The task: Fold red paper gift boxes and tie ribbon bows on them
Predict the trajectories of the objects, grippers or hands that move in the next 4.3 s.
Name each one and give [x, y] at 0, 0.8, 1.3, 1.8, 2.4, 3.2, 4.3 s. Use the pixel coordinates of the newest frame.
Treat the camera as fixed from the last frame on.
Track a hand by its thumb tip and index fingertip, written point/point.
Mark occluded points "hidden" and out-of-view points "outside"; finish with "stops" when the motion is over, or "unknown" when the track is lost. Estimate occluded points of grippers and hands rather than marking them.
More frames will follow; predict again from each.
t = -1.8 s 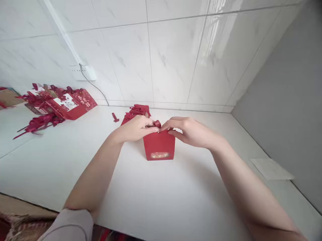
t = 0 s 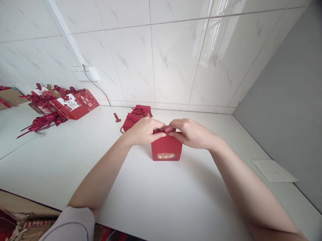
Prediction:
red tent-shaped gift box with loop handle: [167, 145] [172, 124] [172, 133] [166, 129] [171, 130] [169, 118] [162, 112]
left hand: [164, 133]/[163, 138] [165, 130]/[162, 128] [156, 123]/[163, 132] [158, 128]/[163, 133] [162, 127]/[161, 139] [156, 118]/[152, 108] [145, 107]/[152, 107]
right hand: [173, 132]/[172, 136] [179, 120]/[175, 119] [181, 127]/[173, 132] [180, 126]/[178, 121] [184, 124]/[169, 129] [173, 136]/[171, 127] [185, 124]/[171, 127]

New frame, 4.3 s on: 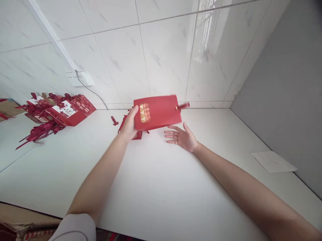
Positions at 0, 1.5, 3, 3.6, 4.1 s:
red tent-shaped gift box with loop handle: [157, 112] [166, 126] stops
left hand: [140, 108]/[147, 108] [158, 135]/[163, 129] [156, 129]/[161, 128] stops
right hand: [182, 123]/[168, 126] [176, 127]/[169, 125] stops

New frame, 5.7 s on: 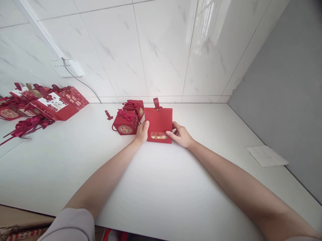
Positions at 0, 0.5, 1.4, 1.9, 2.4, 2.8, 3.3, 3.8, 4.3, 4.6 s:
red tent-shaped gift box with loop handle: [159, 125] [159, 125] [162, 125] [161, 124] [161, 124] [161, 124] [161, 124] [161, 124] [161, 124] [160, 118]
left hand: [147, 121]/[153, 122] [147, 121]/[153, 122] [156, 128]/[157, 116] [155, 127]/[159, 116] [154, 127]/[159, 116] [155, 127]/[159, 116] [155, 127]/[160, 116] [155, 127]/[160, 117] [155, 128]/[160, 118] [149, 121]/[155, 118]
right hand: [166, 132]/[166, 128] [166, 132]/[167, 127] [167, 133]/[168, 115] [167, 132]/[165, 117] [167, 131]/[165, 117] [166, 131]/[165, 116] [166, 131]/[166, 116] [167, 131]/[166, 116] [167, 131]/[166, 117] [168, 128]/[172, 113]

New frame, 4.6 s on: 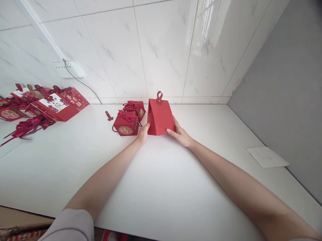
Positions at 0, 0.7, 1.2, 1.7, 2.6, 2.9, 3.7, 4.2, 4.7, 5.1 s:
red tent-shaped gift box with loop handle: [160, 118] [163, 124] [162, 131] [163, 132] [160, 135] [160, 137] [161, 140] [163, 141] stops
left hand: [149, 122]/[155, 119] [156, 128]/[157, 122] [153, 124]/[143, 108] [153, 125]/[159, 118] [156, 120]/[155, 120] [158, 122]/[153, 132] [159, 123]/[160, 126] [162, 131]/[164, 128] [166, 130]/[167, 128] [165, 130]/[163, 132]
right hand: [168, 129]/[172, 114] [168, 133]/[167, 118] [168, 135]/[171, 118] [171, 133]/[179, 115] [169, 136]/[173, 119] [171, 134]/[171, 123] [171, 131]/[165, 125] [168, 127]/[167, 129] [167, 128]/[161, 128] [173, 121]/[162, 120]

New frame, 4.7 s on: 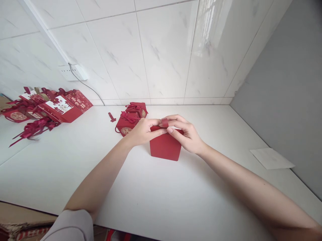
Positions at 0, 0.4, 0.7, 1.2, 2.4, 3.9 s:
red tent-shaped gift box with loop handle: [166, 143] [166, 142] [167, 141] [166, 141] [164, 129] [164, 122]
left hand: [169, 131]/[169, 129] [168, 131]/[165, 133] [167, 128]/[168, 126] [163, 126]/[162, 127] [170, 146]/[170, 128] [161, 133]/[160, 124]
right hand: [170, 128]/[164, 129] [175, 122]/[165, 121] [172, 123]/[169, 123] [168, 126]/[169, 127] [168, 141]/[172, 117] [172, 129]/[167, 126]

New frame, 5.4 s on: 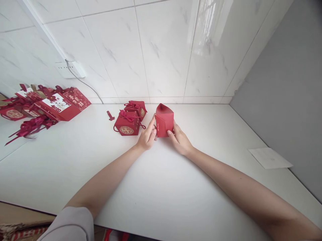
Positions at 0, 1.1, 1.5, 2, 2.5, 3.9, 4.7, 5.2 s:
left hand: [155, 130]/[155, 115] [159, 126]/[159, 120] [159, 128]/[160, 119] [156, 133]/[160, 122] [157, 131]/[158, 119] [159, 129]/[161, 125] [160, 135]/[162, 130] [158, 129]/[162, 129]
right hand: [169, 131]/[170, 116] [172, 128]/[180, 111] [175, 124]/[171, 123] [174, 125]/[170, 122] [175, 124]/[170, 123] [177, 121]/[172, 120] [179, 119]/[175, 118] [180, 119]/[172, 121]

